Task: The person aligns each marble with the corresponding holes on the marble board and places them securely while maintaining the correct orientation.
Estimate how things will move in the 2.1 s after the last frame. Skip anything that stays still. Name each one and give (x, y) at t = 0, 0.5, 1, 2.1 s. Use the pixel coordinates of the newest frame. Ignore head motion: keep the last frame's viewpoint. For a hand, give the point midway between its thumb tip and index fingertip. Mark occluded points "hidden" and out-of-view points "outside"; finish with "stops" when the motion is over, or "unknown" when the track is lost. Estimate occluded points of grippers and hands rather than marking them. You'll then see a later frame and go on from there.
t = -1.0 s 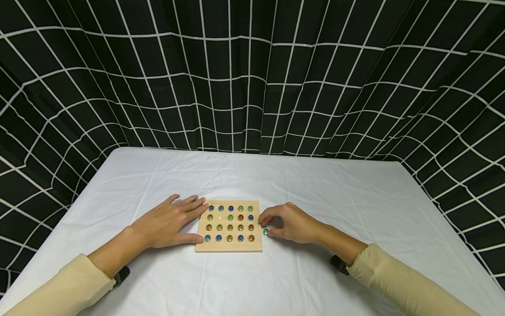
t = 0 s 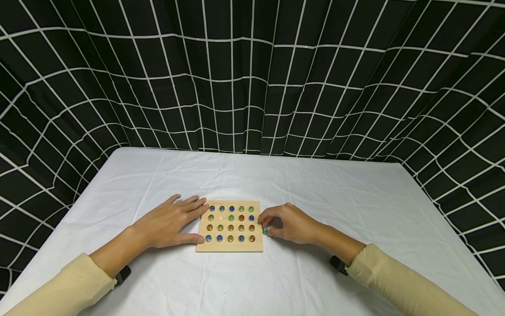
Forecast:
green glass marble: (265, 232) (259, 223) (241, 216) (222, 217)
right hand: (268, 229) (262, 221) (245, 214) (224, 214)

